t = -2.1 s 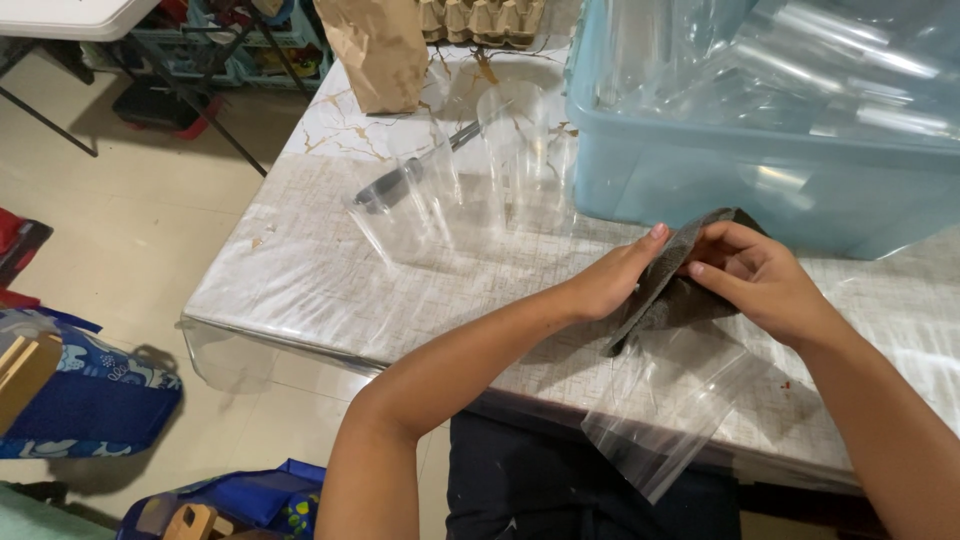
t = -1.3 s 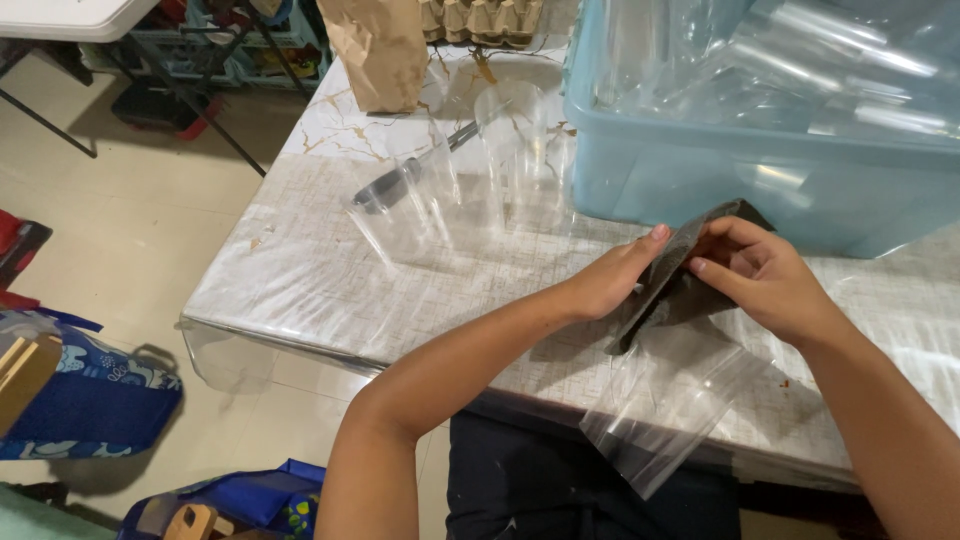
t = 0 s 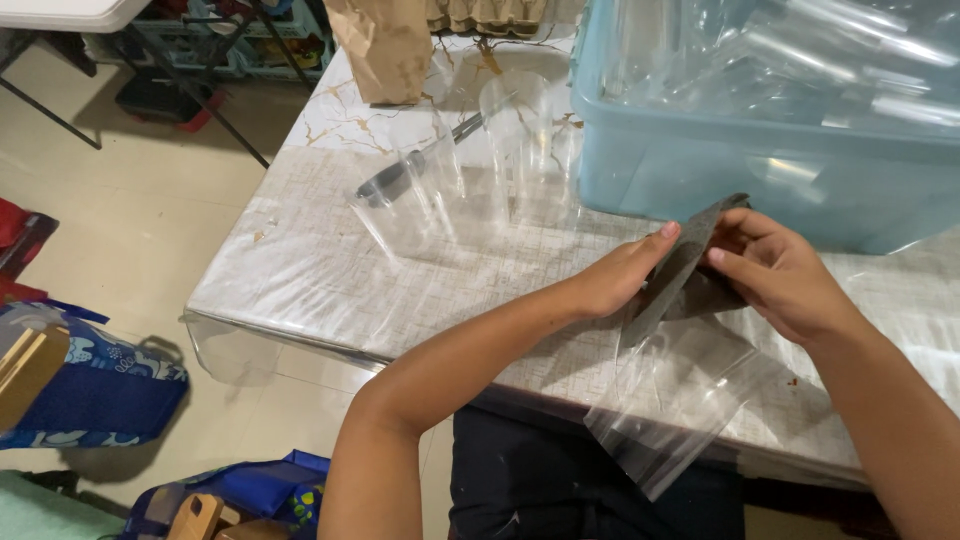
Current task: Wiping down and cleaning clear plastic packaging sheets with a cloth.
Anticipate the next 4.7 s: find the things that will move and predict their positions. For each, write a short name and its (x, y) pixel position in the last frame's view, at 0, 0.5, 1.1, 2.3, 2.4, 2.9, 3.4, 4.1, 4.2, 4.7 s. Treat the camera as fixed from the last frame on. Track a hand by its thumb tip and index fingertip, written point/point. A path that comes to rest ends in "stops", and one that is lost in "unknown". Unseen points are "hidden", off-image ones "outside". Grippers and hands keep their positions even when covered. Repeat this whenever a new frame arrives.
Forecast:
dark grey cloth: (684, 276) (675, 298) (648, 323) (646, 346) (647, 351) (675, 351) (690, 351) (692, 349) (694, 350) (713, 355)
clear plastic sheet: (670, 381) (679, 394) (678, 390) (579, 264) (571, 256) (528, 243) (502, 246) stops
left hand: (669, 222)/(691, 247) (658, 216)/(694, 246) (712, 299)/(716, 247) (503, 107)/(466, 64) (487, 101)/(434, 59) (395, 82)/(355, 74) (322, 88)/(291, 89) stops
right hand: (715, 254)/(709, 229) (692, 279)/(676, 248) (661, 339)/(647, 322) (658, 325)/(629, 329) (658, 326)/(628, 330) (671, 314)/(648, 327) (673, 297)/(657, 315) (672, 295)/(660, 318) (671, 294)/(661, 317) (669, 303)/(687, 328)

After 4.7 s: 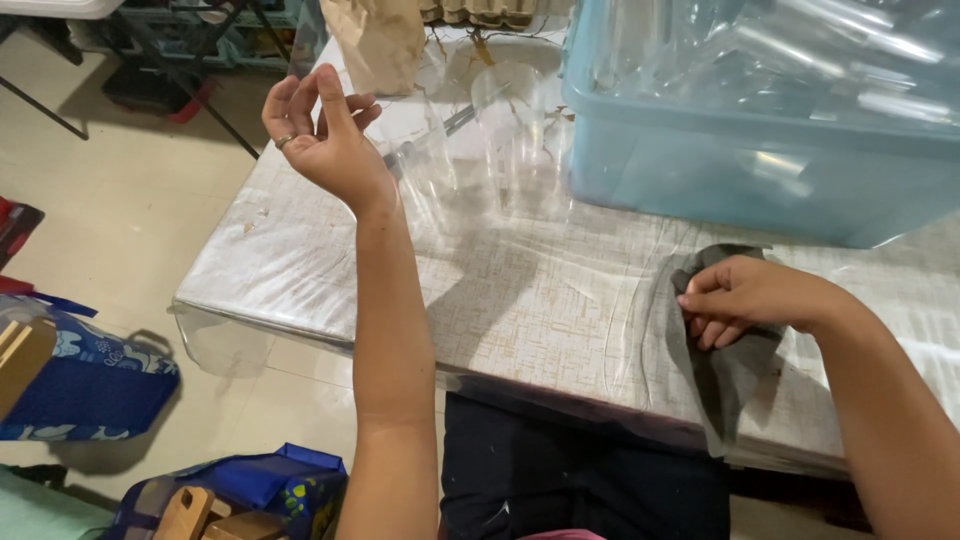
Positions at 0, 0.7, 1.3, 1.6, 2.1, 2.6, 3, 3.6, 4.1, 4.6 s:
dark grey cloth: (720, 348) (721, 331) (716, 332) (700, 338) (791, 252) (921, 335) (755, 303) (744, 216) (677, 160) (706, 169)
clear plastic sheet: (510, 233) (513, 224) (505, 231) (515, 221) (505, 172) (394, 279) (411, 267) (605, 328) (603, 306) (598, 312)
left hand: (320, 76)/(296, 79) (318, 76)/(295, 80) (315, 90)/(291, 94) (290, 101)/(284, 107) (238, 126)/(244, 111) (250, 120)/(277, 109) (311, 97)/(346, 81) (646, 160)/(711, 181) (665, 172)/(667, 147) (619, 152)/(684, 162)
right hand: (675, 295)/(693, 321) (674, 291)/(682, 247) (695, 284)/(711, 228) (706, 294)/(705, 251) (856, 214)/(865, 166) (940, 238)/(895, 205) (746, 258)/(767, 183) (746, 216)/(764, 192) (675, 263)/(687, 156) (685, 255)/(655, 202)

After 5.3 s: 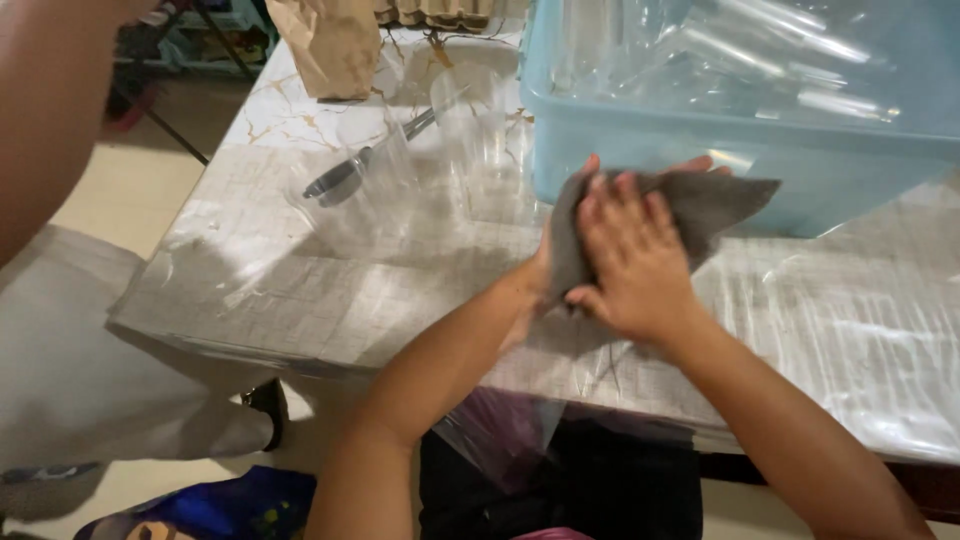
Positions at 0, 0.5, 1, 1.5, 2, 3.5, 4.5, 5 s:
dark grey cloth: (660, 218) (662, 217) (663, 220) (702, 179) (702, 174) (647, 224) (602, 266) (568, 300)
clear plastic sheet: (555, 315) (560, 312) (561, 320) (566, 323) (567, 323) (554, 324) (541, 308) (543, 293)
left hand: (589, 162)/(665, 182) (601, 160)/(672, 157) (594, 152)/(692, 158) (610, 174)/(669, 176) (616, 176)/(674, 184) (580, 155)/(676, 139) (572, 172)/(634, 126) (533, 156)/(594, 112)
right hand: (569, 290)/(593, 196) (568, 294)/(595, 201) (572, 293)/(600, 195) (621, 241)/(674, 153) (628, 230)/(689, 146) (568, 299)/(590, 207) (540, 356)/(541, 273) (536, 419)/(496, 335)

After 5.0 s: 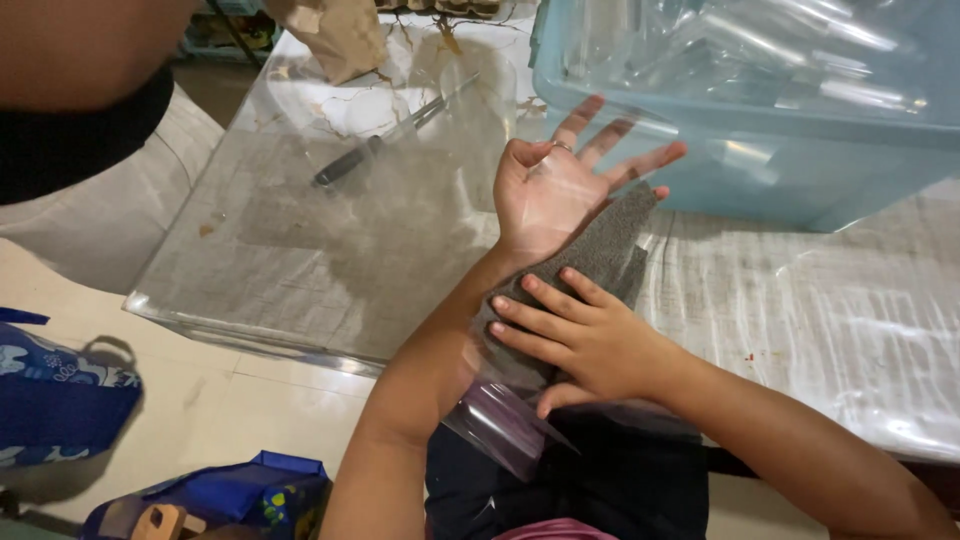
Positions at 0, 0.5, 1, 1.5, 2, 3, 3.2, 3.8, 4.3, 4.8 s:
dark grey cloth: (573, 293) (554, 304) (552, 306) (557, 321) (596, 400) (781, 380) (749, 328) (690, 301) stops
clear plastic sheet: (547, 285) (525, 288) (502, 278) (489, 279) (483, 295) (504, 281) (483, 259) (539, 258) (583, 240) (635, 181)
left hand: (540, 141)/(606, 95) (517, 143)/(572, 109) (468, 141)/(501, 110) (393, 127)/(408, 90) (363, 123)/(393, 85) (340, 136)/(342, 95) (351, 131)/(368, 83) (470, 137)/(525, 73) (549, 164)/(598, 98) (594, 169)/(608, 142)
right hand: (536, 413)/(497, 326) (549, 449)/(484, 355) (540, 403)/(477, 359) (542, 382)/(505, 369) (670, 465)/(642, 467) (913, 426)/(843, 386) (766, 317)/(731, 270) (589, 264)/(585, 218) (622, 243)/(613, 222) (604, 268)/(594, 247)

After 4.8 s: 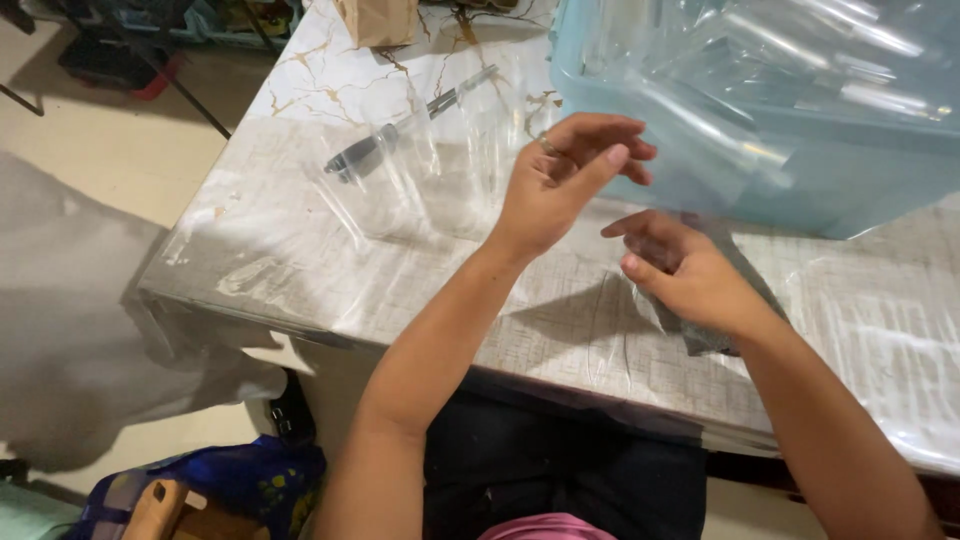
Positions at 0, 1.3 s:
clear plastic sheet: (660, 172) (614, 222)
left hand: (620, 158)/(636, 131) (562, 152)/(571, 139)
right hand: (623, 261)/(613, 240) (654, 220)/(660, 189)

